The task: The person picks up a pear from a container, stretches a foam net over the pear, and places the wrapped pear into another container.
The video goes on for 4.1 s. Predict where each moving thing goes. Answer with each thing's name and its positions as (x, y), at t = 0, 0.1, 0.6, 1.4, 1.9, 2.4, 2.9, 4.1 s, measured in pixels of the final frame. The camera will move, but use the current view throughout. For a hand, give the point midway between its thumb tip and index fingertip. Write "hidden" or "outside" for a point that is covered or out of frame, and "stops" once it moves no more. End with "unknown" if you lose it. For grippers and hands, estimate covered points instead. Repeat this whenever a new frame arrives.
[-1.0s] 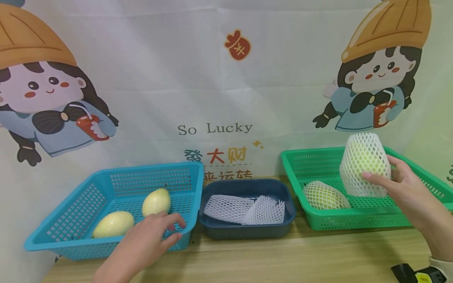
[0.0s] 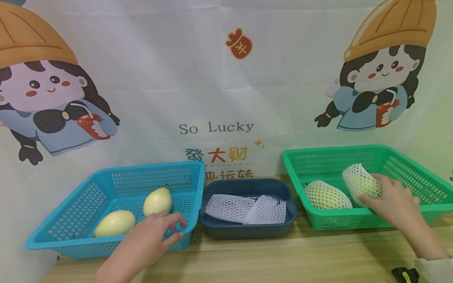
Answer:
pear wrapped in white foam net: (362, 186) (362, 187) (357, 194) stops
right hand: (351, 181) (351, 182) (350, 186) (347, 182) (329, 179) (291, 194) (265, 216) (259, 218)

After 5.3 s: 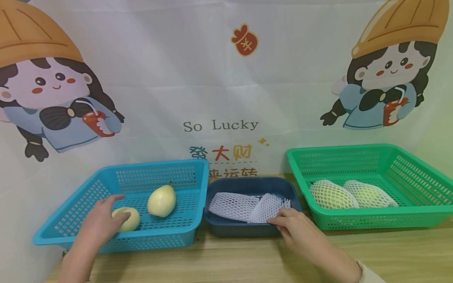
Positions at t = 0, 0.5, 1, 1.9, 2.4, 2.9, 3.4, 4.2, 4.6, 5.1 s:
yellow pear: (124, 220) (124, 220) (125, 219) (126, 219) (127, 218) (129, 215) (132, 207) (150, 201) (166, 205) (176, 209)
left hand: (129, 199) (130, 202) (131, 204) (134, 211) (134, 209) (135, 203) (138, 194) (159, 189) (174, 195) (183, 199)

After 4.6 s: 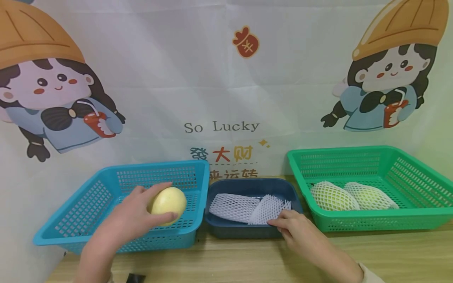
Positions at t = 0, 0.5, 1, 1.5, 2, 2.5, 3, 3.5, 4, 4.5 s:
yellow pear: (168, 206) (177, 210) (188, 215) (209, 227) (239, 258) (245, 265) (251, 261) (256, 259) stops
left hand: (175, 195) (183, 200) (194, 204) (216, 219) (241, 247) (243, 256) (249, 250) (258, 246) stops
right hand: (265, 218) (264, 218) (264, 218) (264, 218) (265, 218) (265, 218) (265, 218) (265, 219) (262, 215) (255, 212)

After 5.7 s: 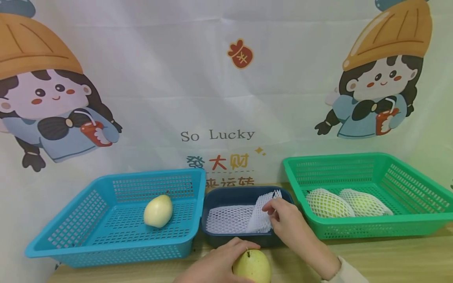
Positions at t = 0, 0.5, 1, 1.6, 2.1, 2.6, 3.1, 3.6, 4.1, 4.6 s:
white foam net: (264, 212) (259, 197) (256, 194) (248, 204) (244, 213) (245, 221) (245, 229) (247, 240) (248, 248) (248, 253)
left hand: (252, 256) (251, 255) (249, 252) (235, 235) (225, 219) (224, 226) (226, 234) (228, 241) (230, 246) (229, 251)
right hand: (260, 209) (261, 198) (267, 188) (259, 204) (255, 214) (258, 216) (257, 224) (257, 233) (257, 237) (256, 240)

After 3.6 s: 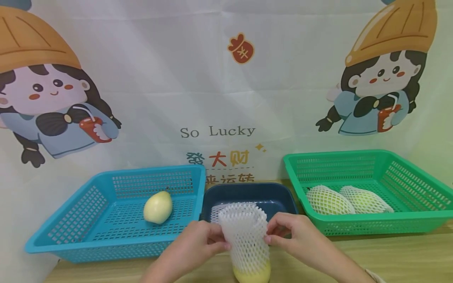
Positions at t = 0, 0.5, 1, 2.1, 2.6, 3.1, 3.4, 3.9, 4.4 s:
white foam net: (246, 237) (248, 245) (248, 250) (248, 253) (249, 254) (249, 255) (248, 256) (250, 258) (252, 260)
left hand: (228, 238) (229, 242) (229, 248) (228, 255) (229, 258) (228, 262) (226, 266) (227, 267) (231, 265)
right hand: (257, 230) (256, 234) (256, 237) (256, 247) (258, 250) (259, 252) (259, 253) (260, 255) (255, 257)

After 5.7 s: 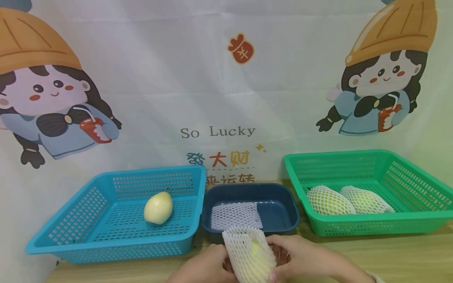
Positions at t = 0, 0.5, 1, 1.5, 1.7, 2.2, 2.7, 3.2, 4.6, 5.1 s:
yellow pear: (255, 263) (258, 267) (264, 265) (265, 267) (264, 270) (263, 270) (262, 271) (262, 270) (261, 269) (265, 264)
white foam net: (250, 257) (252, 259) (255, 260) (256, 266) (255, 267) (255, 268) (257, 268) (258, 269) (255, 268) (258, 264)
right hand: (257, 252) (258, 250) (255, 253) (254, 259) (252, 260) (253, 260) (255, 262) (257, 263) (251, 261) (253, 252)

